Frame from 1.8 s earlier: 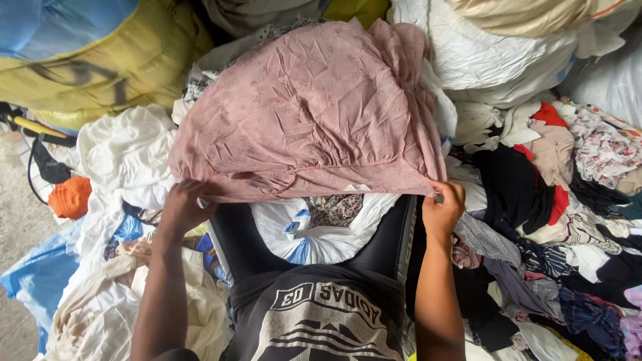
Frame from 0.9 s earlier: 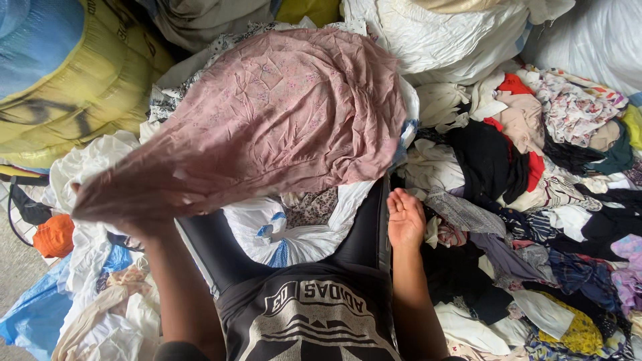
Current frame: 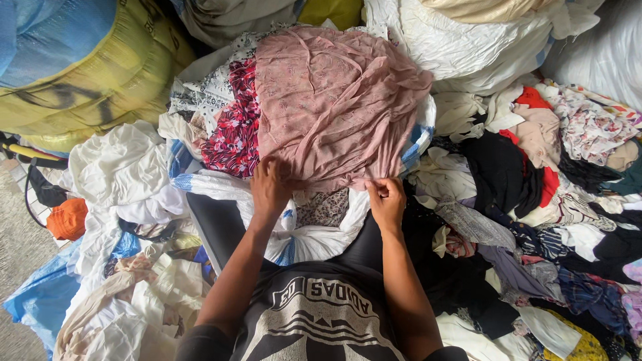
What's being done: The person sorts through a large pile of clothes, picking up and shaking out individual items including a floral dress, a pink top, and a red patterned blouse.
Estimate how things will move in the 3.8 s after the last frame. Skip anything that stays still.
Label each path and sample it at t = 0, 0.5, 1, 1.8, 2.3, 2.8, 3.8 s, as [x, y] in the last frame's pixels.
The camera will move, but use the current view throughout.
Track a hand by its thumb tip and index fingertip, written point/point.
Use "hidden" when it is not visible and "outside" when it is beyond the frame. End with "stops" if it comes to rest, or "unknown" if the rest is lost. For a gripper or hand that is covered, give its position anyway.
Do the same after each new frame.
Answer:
pink floral blouse: [333, 105] [330, 104] [328, 104] [303, 118] [308, 121] [310, 117] [281, 145]
left hand: [297, 182]/[282, 160] [295, 191]/[295, 182] [288, 207]/[293, 198] [181, 209]/[189, 202] [195, 138]/[185, 127] [179, 100]/[197, 107] [187, 146]/[161, 94]
right hand: [367, 181]/[374, 183] [342, 148]/[337, 134] [393, 133]/[393, 132] [344, 106]/[339, 104] [460, 49]/[459, 54] [427, 86]/[428, 76] [405, 93]/[389, 58]

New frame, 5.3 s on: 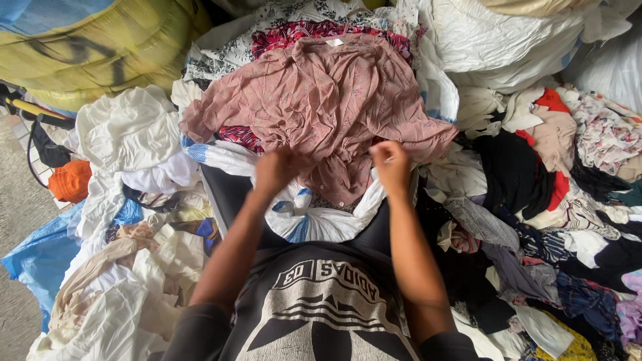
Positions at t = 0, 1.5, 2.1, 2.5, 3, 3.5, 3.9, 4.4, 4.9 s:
pink floral blouse: [329, 105] [316, 110] [323, 108] stops
left hand: [298, 161]/[292, 157] [255, 167]/[248, 173] [313, 208]/[311, 199] [313, 206]/[312, 204] [312, 177]/[297, 172] [305, 163]/[298, 161] [296, 151]/[295, 151] [301, 166]/[299, 165] [313, 177]/[310, 176]
right hand: [378, 145]/[382, 141] [363, 159]/[367, 154] [354, 198]/[353, 188] [350, 169]/[355, 166] [360, 158]/[363, 157] [387, 154]/[389, 144] [393, 154]/[394, 147] [340, 178]/[337, 176] [344, 159]/[346, 156]

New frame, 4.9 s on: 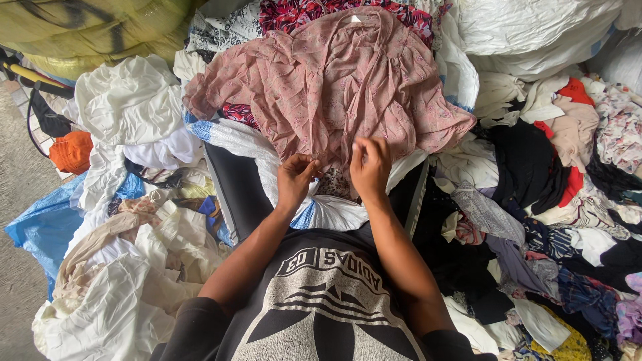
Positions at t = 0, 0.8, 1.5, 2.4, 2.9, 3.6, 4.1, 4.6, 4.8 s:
left hand: [320, 161]/[317, 161] [313, 155]/[310, 154] [340, 150]/[338, 141] [337, 164]/[328, 166] [330, 156]/[336, 153] [322, 147]/[329, 146] [317, 149]/[328, 145] [321, 169]/[322, 165] [325, 166]/[324, 166]
right hand: [353, 145]/[355, 142] [385, 147]/[385, 143] [348, 152]/[342, 155] [345, 157]/[336, 148] [343, 155]/[340, 154] [332, 159]/[347, 148] [369, 147]/[368, 146] [402, 137]/[405, 139] [406, 139]/[407, 138]

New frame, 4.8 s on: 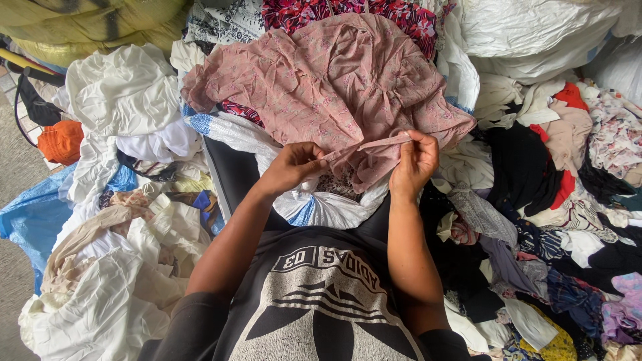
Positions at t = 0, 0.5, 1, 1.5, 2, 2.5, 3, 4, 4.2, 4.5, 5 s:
left hand: [327, 163]/[325, 164] [334, 157]/[332, 165] [336, 169]/[335, 166] [333, 171]/[334, 166] [332, 167]/[333, 158] [314, 153]/[321, 146] [322, 151]/[323, 144] [323, 168]/[321, 170] [320, 162]/[319, 165] [326, 158]/[323, 166] [332, 164]/[330, 169]
right hand: [408, 138]/[410, 137] [337, 164]/[334, 166] [338, 163]/[334, 167] [339, 165]/[336, 163] [341, 157]/[337, 163] [366, 151]/[361, 153] [329, 164]/[339, 164] [419, 151]/[425, 151] [418, 151]/[421, 150] [385, 159]/[385, 164] [337, 168]/[331, 171]

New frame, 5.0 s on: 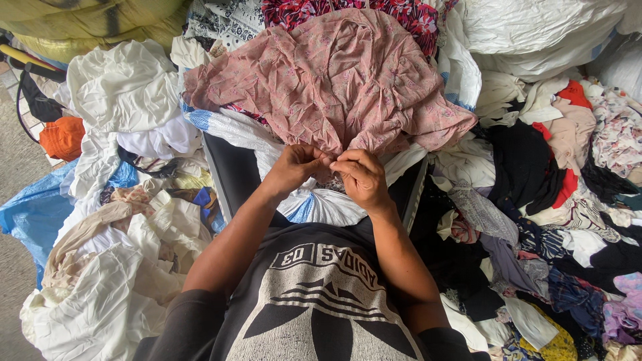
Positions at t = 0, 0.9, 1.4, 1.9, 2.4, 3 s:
left hand: [331, 160]/[329, 165] [330, 168]/[333, 165] [330, 158]/[329, 154] [327, 149]/[326, 149] [325, 164]/[331, 154] [343, 174]/[340, 159]
right hand: [336, 164]/[330, 167] [337, 162]/[335, 164] [353, 158]/[352, 159] [334, 159]/[343, 159] [385, 154]/[383, 149] [417, 153]/[418, 147]

